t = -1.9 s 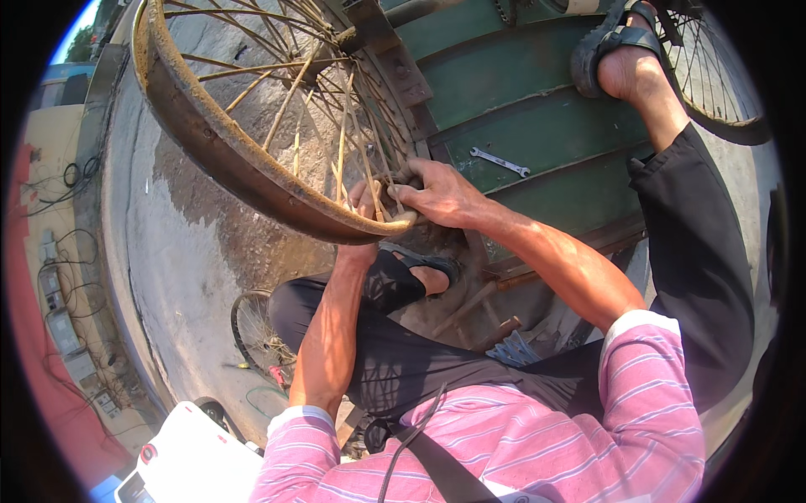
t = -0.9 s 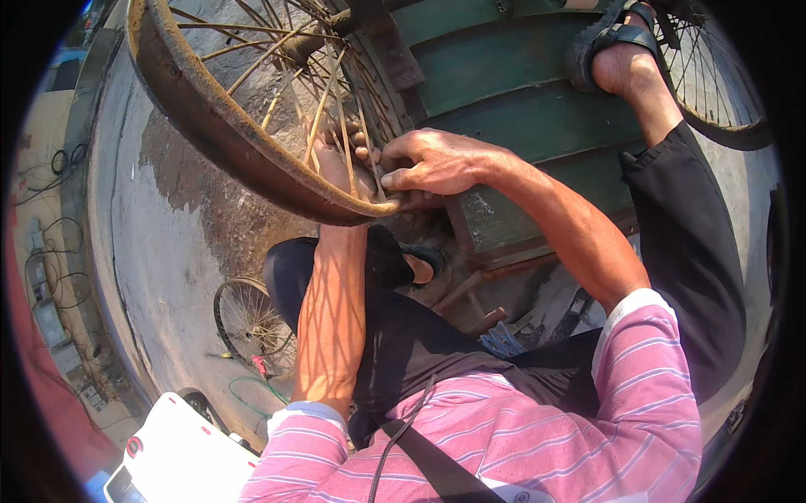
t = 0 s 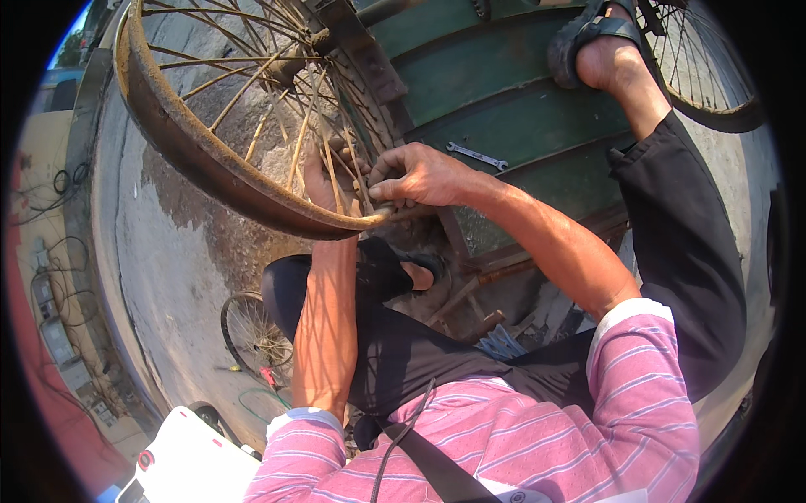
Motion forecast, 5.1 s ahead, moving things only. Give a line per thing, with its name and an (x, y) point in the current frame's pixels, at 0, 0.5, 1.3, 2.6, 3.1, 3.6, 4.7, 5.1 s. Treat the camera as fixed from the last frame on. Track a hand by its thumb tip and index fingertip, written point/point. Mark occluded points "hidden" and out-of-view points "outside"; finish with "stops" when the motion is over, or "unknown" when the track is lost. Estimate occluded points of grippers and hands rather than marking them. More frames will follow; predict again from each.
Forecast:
left hand: (303, 145)/(334, 144) (362, 190)/(358, 174) (362, 192)/(365, 175) (353, 187)/(359, 179) (352, 183)/(355, 171) (352, 181)/(352, 170) (363, 185)/(358, 169) (355, 184)/(359, 171)
right hand: (372, 192)/(377, 190) (379, 192)/(379, 175) (384, 188)/(383, 188) (373, 182)/(379, 178) (383, 167)/(388, 183) (392, 165)/(390, 182) (386, 171)/(383, 172) (381, 178)/(378, 173)

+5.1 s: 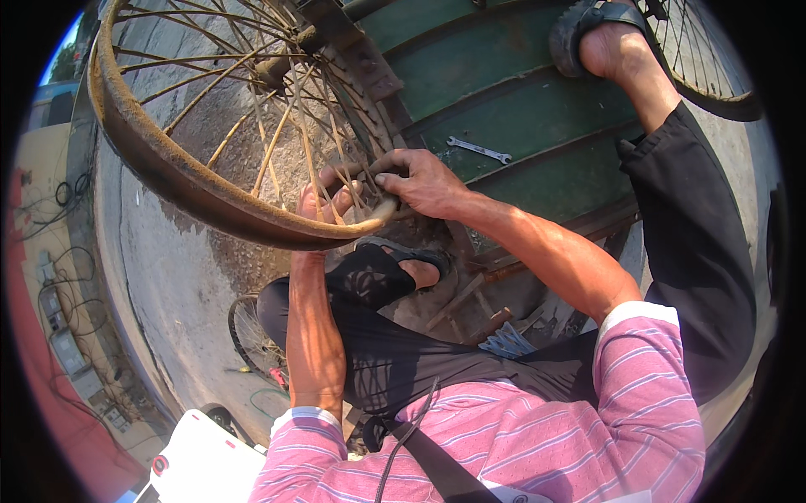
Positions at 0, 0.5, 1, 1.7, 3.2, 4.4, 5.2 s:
left hand: (352, 185)/(357, 171) (349, 192)/(357, 172) (355, 192)/(353, 168) (356, 189)/(360, 164) (362, 203)/(353, 181) (340, 165)/(348, 151) (310, 136)/(343, 125)
right hand: (380, 177)/(377, 171) (379, 178)/(382, 176) (379, 182)/(379, 176) (382, 179)/(386, 176) (363, 190)/(378, 174) (373, 179)/(390, 176) (366, 191)/(379, 191)

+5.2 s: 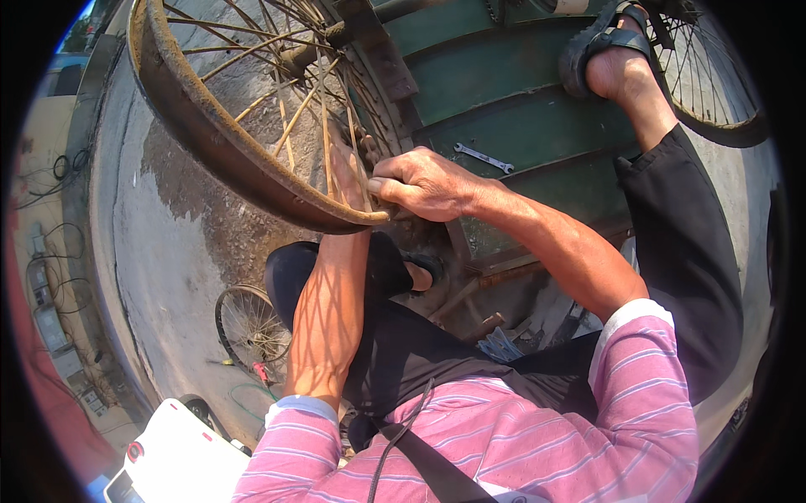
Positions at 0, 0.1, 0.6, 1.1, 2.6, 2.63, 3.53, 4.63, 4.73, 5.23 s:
small round metal spoke key: (382, 183) (383, 183) (374, 190) (378, 184) hidden hidden (382, 189) (365, 187) (364, 188) hidden
left hand: (325, 129)/(356, 123) (327, 134)/(357, 126) (329, 133)/(364, 138) (328, 135)/(367, 144) (358, 147)/(360, 150) (357, 149)/(360, 150) (362, 167)/(358, 162) (357, 174)/(359, 179) (358, 176)/(357, 179) (354, 179)/(353, 186)
right hand: (376, 186)/(388, 188) (386, 167)/(389, 161) (373, 180)/(373, 184) (382, 177)/(394, 184) (375, 192)/(396, 189) (374, 191)/(394, 187) (384, 180)/(383, 173) (373, 185)/(374, 172) (372, 186)/(374, 173) (367, 187)/(378, 187)

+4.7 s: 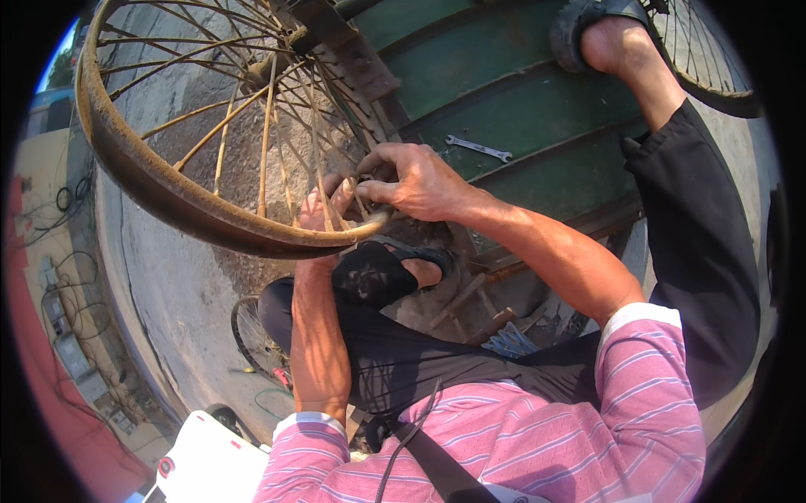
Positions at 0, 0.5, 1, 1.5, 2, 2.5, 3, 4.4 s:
rusty spoked wheel without a tire: (237, 104) (236, 102) (236, 101) (238, 99) (251, 91) (264, 82) (274, 77) (269, 81)
left hand: (350, 181)/(351, 182) (346, 184)/(347, 190) (345, 173)/(349, 191) (344, 178)/(350, 189) (367, 181)/(349, 163) (358, 151)/(360, 150) (374, 184)/(374, 175) (367, 190)/(369, 183)
right hand: (364, 191)/(365, 176) (358, 193)/(372, 190) (360, 191)/(373, 189) (359, 191)/(376, 190) (368, 189)/(386, 181) (378, 192)/(391, 181) (382, 190)/(392, 182) (377, 192)/(391, 195)

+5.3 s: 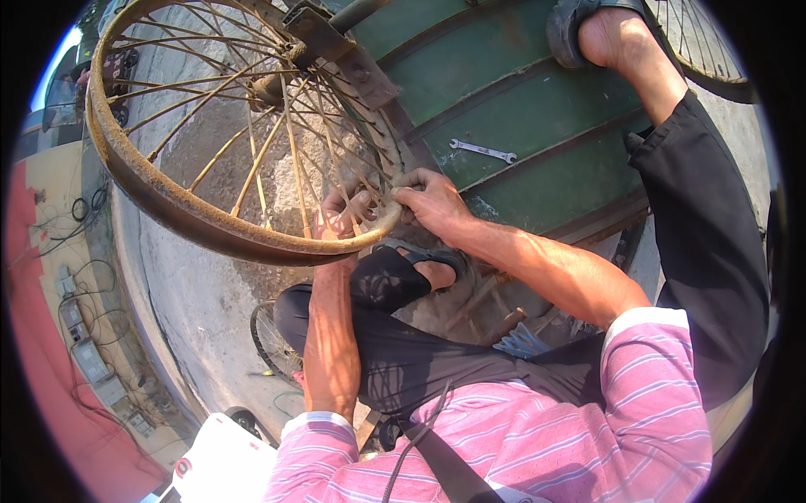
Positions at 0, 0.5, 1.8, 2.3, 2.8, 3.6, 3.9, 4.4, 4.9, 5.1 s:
left hand: (365, 193)/(363, 179) (364, 196)/(362, 174) (372, 199)/(363, 183) (374, 203)/(370, 194) (377, 205)/(375, 192) (318, 157)/(332, 144) (322, 152)/(334, 146) (320, 150)/(344, 151) (305, 149)/(333, 150) (330, 153)/(347, 161)
right hand: (396, 192)/(401, 190) (395, 193)/(398, 191) (387, 180)/(396, 177) (359, 198)/(376, 186) (359, 202)/(388, 185) (375, 202)/(390, 191) (381, 200)/(386, 181) (379, 193)/(390, 198) (369, 199)/(379, 199) (377, 201)/(383, 202)

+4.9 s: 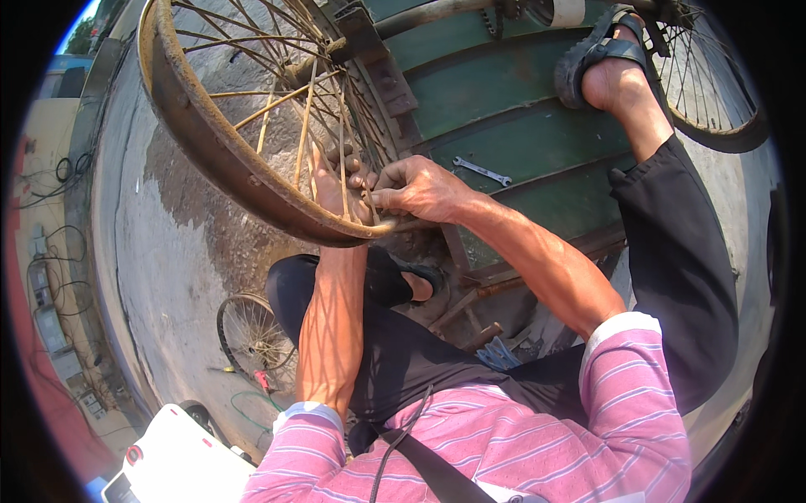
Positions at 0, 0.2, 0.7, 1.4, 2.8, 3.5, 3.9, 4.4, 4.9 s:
left hand: (315, 143)/(342, 149) (339, 151)/(353, 162) (385, 197)/(374, 205) (371, 201)/(377, 188) (375, 205)/(379, 193) (367, 198)/(357, 180) (375, 200)/(364, 180) (361, 198)/(360, 187) (364, 188)/(365, 180)
right hand: (372, 199)/(379, 202) (379, 202)/(382, 205) (391, 196)/(391, 193) (387, 196)/(393, 201) (389, 198)/(394, 204) (397, 202)/(403, 206) stops

